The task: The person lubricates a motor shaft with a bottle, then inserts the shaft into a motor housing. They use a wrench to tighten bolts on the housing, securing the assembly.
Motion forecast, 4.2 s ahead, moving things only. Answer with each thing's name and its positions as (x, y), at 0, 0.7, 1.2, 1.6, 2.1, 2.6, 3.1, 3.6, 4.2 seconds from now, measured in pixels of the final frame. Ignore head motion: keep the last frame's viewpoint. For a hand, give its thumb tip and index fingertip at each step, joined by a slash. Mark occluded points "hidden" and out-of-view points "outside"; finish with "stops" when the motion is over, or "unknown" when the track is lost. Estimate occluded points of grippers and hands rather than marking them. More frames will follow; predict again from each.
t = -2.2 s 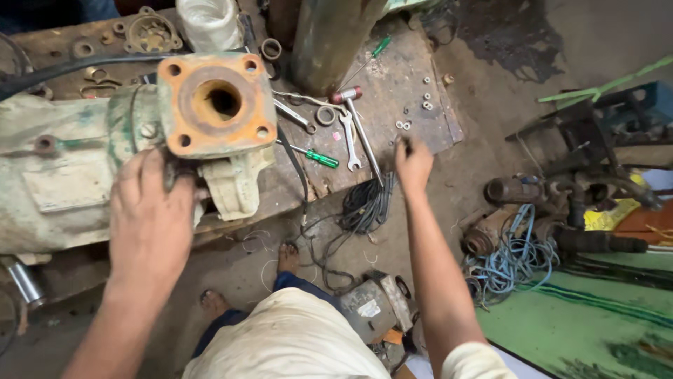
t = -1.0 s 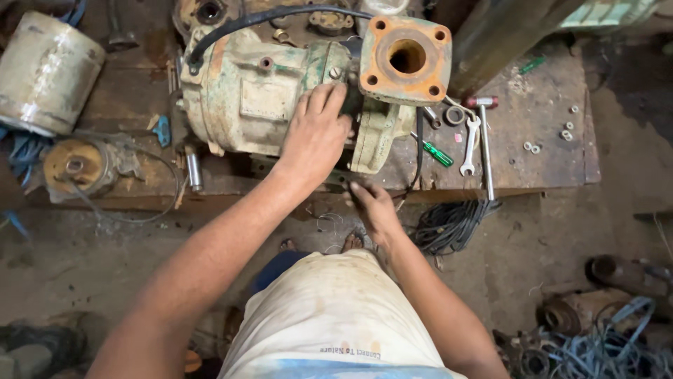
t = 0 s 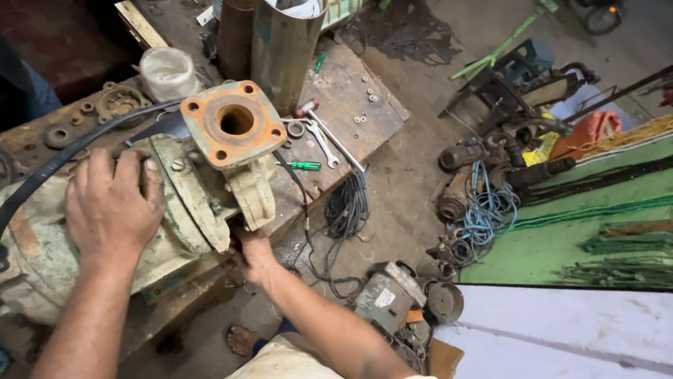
left hand: (153, 168)/(134, 167) (157, 166)/(137, 152) (158, 160)/(139, 150) (164, 160)/(145, 146) (169, 143)/(148, 122) (171, 144)/(147, 116) (160, 143)/(139, 115) (162, 143)/(141, 111) (167, 147)/(142, 113)
right hand: (231, 221)/(230, 226) (228, 234)/(229, 237) (233, 221)/(235, 225) (234, 229)/(236, 225) (228, 199)/(225, 210) (230, 206)/(228, 205) (239, 213)/(241, 199) (239, 214)/(241, 205) (235, 211)/(231, 201)

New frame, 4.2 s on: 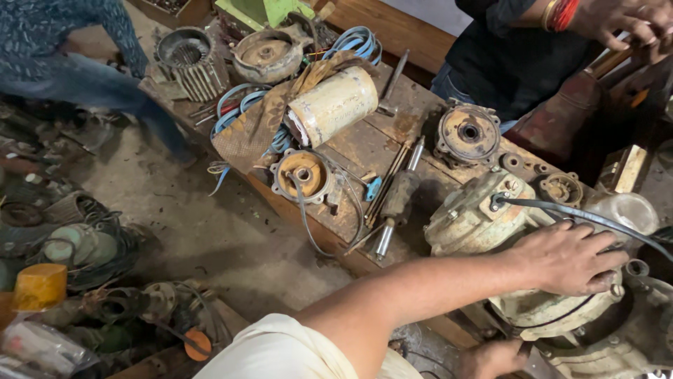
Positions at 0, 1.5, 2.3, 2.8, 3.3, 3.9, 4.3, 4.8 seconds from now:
left hand: (621, 288)/(637, 255) (608, 282)/(620, 252) (606, 280)/(619, 248) (596, 277)/(609, 256) (592, 278)/(592, 256) (582, 271)/(572, 248) (590, 278)/(570, 256) (535, 255)/(528, 241)
right hand: (529, 334)/(529, 323) (503, 323)/(493, 335) (502, 331)/(517, 330) (512, 331)/(510, 329) (503, 340)/(493, 334) (491, 339)/(485, 331) (504, 374)/(498, 366) outside

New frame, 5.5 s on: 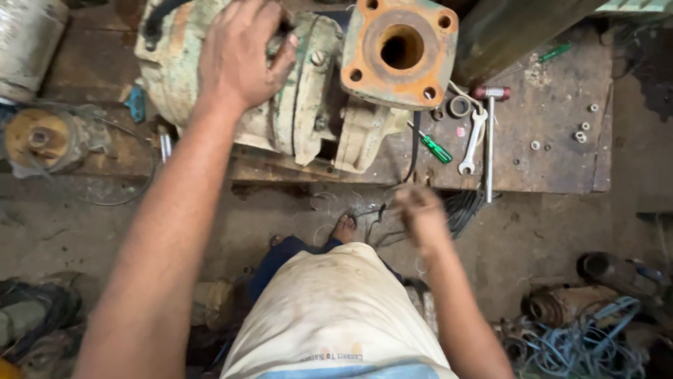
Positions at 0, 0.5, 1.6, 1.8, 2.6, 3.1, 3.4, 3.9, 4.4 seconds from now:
left hand: (287, 40)/(276, 19) (287, 40)/(275, 12) (288, 42)/(275, 24) (289, 42)/(278, 13) (280, 50)/(270, 35) (268, 59)/(258, 49) (276, 50)/(256, 45) (283, 45)/(258, 43) (295, 36)/(279, 15)
right hand: (398, 195)/(400, 190) (330, 146)/(330, 142) (332, 144)/(331, 145) (330, 141)/(331, 147) (334, 173)/(330, 168) (587, 122)/(600, 125) (585, 127)/(592, 126) (565, 154)/(583, 128) (402, 204)/(406, 196)

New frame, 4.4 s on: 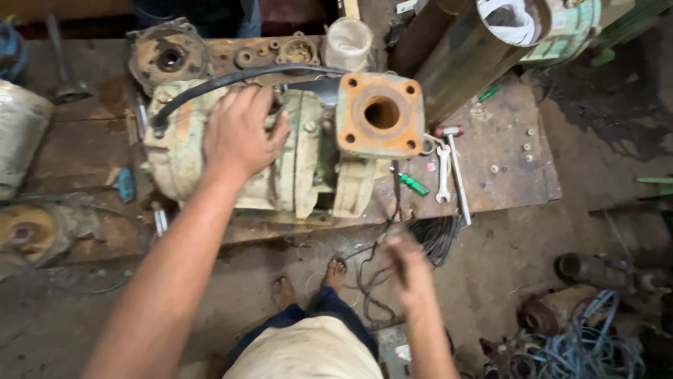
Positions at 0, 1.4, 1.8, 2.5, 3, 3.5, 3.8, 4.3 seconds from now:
right hand: (393, 240)/(395, 232) (324, 191)/(323, 193) stops

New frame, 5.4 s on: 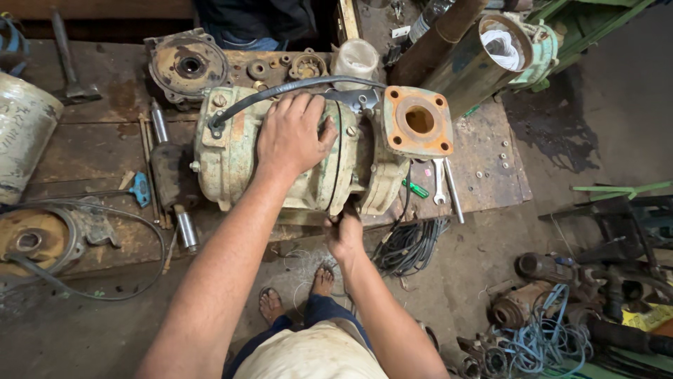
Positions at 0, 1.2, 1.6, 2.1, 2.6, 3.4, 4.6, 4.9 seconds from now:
small dark metal washer: (488, 175) (488, 175) (488, 175) (501, 174) (511, 173) (489, 170) hidden hidden
left hand: (328, 121)/(318, 102) (329, 120)/(318, 104) (331, 122)/(321, 104) (326, 124)/(308, 111) (287, 143)/(275, 141) (427, 205)/(426, 187) (348, 118)/(356, 114) (351, 119)/(356, 119)
right hand: (345, 195)/(341, 198) (341, 199)/(342, 196) (343, 200)/(339, 203) (399, 243)/(396, 243) (492, 178)/(495, 174) (421, 203)/(418, 200) (440, 268)/(440, 261) (440, 251)/(440, 242)

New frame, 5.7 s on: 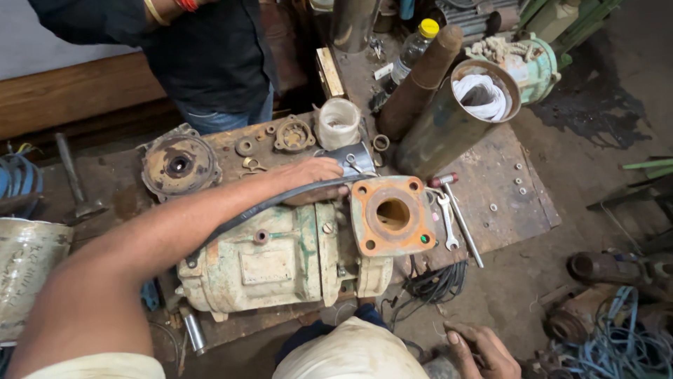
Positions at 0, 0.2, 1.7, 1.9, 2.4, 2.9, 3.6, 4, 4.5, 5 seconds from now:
left hand: (343, 196)/(333, 191) (342, 195)/(331, 190) (338, 185)/(337, 186) (337, 192)/(334, 190) (340, 196)/(335, 194) (334, 196)/(335, 193) (342, 199)/(336, 193) (335, 176)/(327, 183) (337, 193)/(333, 189) (337, 191)/(337, 191)
right hand: (454, 334)/(454, 325) (450, 338)/(449, 327) (437, 332)/(436, 323) (437, 333)/(436, 323) (439, 330)/(438, 321) (437, 315)/(438, 304) (433, 314)/(432, 303) (437, 317)/(436, 307) stops

